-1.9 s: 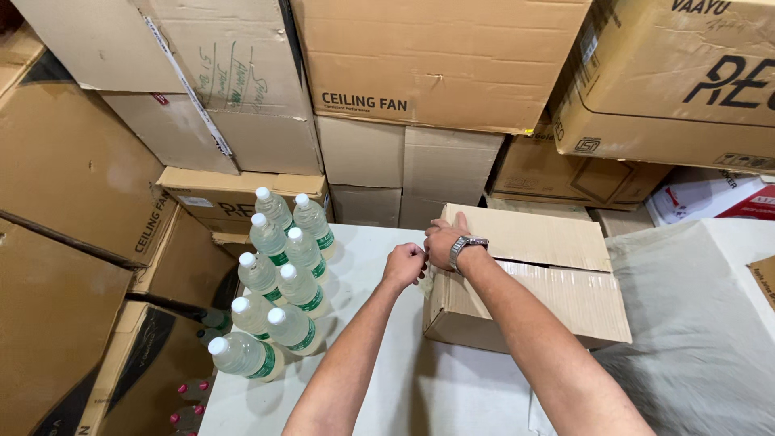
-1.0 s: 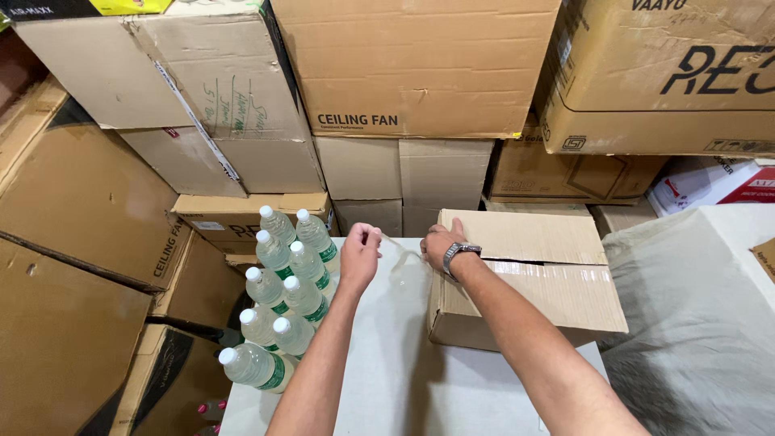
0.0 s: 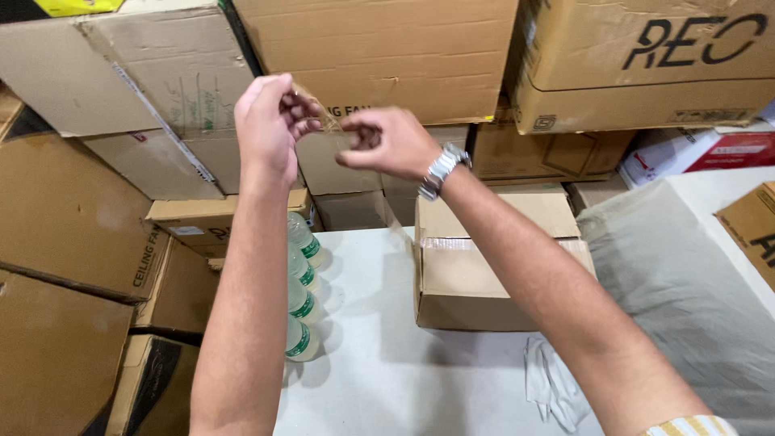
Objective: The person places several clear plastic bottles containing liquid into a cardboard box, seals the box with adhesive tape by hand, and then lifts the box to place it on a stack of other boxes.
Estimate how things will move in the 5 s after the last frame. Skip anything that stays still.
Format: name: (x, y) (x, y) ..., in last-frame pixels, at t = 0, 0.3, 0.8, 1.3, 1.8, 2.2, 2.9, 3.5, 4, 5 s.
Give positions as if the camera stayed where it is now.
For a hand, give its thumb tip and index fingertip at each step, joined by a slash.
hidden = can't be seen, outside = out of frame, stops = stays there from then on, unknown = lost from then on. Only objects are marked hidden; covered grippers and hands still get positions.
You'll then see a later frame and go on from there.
plain brown cardboard box: (494, 260) (494, 260) (494, 260) (494, 260) (494, 260) (494, 260) (503, 262) (505, 264) (502, 262) (482, 181)
strip of clear adhesive tape: (378, 194) (390, 193) (442, 161) (541, 212) (517, 245) (499, 243) (508, 242) (511, 239) (507, 237) hidden
left hand: (287, 81)/(297, 89) (340, 61)/(342, 72) (397, 158)/(393, 152) (446, 254)/(445, 229) (450, 252)/(445, 231) (459, 252)/(442, 229) (448, 245)/(426, 221) (420, 275)/(423, 264) (465, 306)/(429, 264) (402, 201)/(345, 155)
right hand: (337, 159)/(339, 132) (354, 132)/(373, 116) (446, 83)/(454, 97) (633, 178)/(624, 185) (610, 237)/(608, 240) (573, 241)/(576, 245) (574, 245)/(567, 231) (621, 280)/(590, 265) (601, 285)/(569, 274) (596, 153)/(571, 124)

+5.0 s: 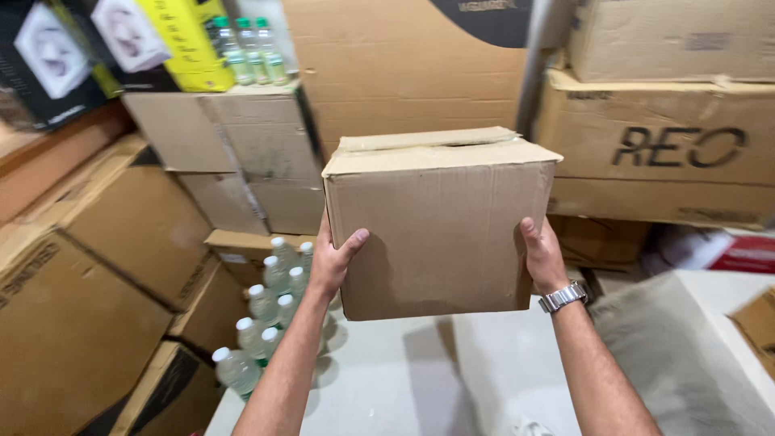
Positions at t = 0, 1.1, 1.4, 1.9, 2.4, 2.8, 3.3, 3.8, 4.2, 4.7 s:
plain brown cardboard box: (438, 226) outside outside outside outside outside outside outside stops
left hand: (369, 229)/(339, 195) outside outside outside outside outside outside outside outside outside
right hand: (523, 214)/(517, 193) outside outside outside outside outside outside outside outside outside

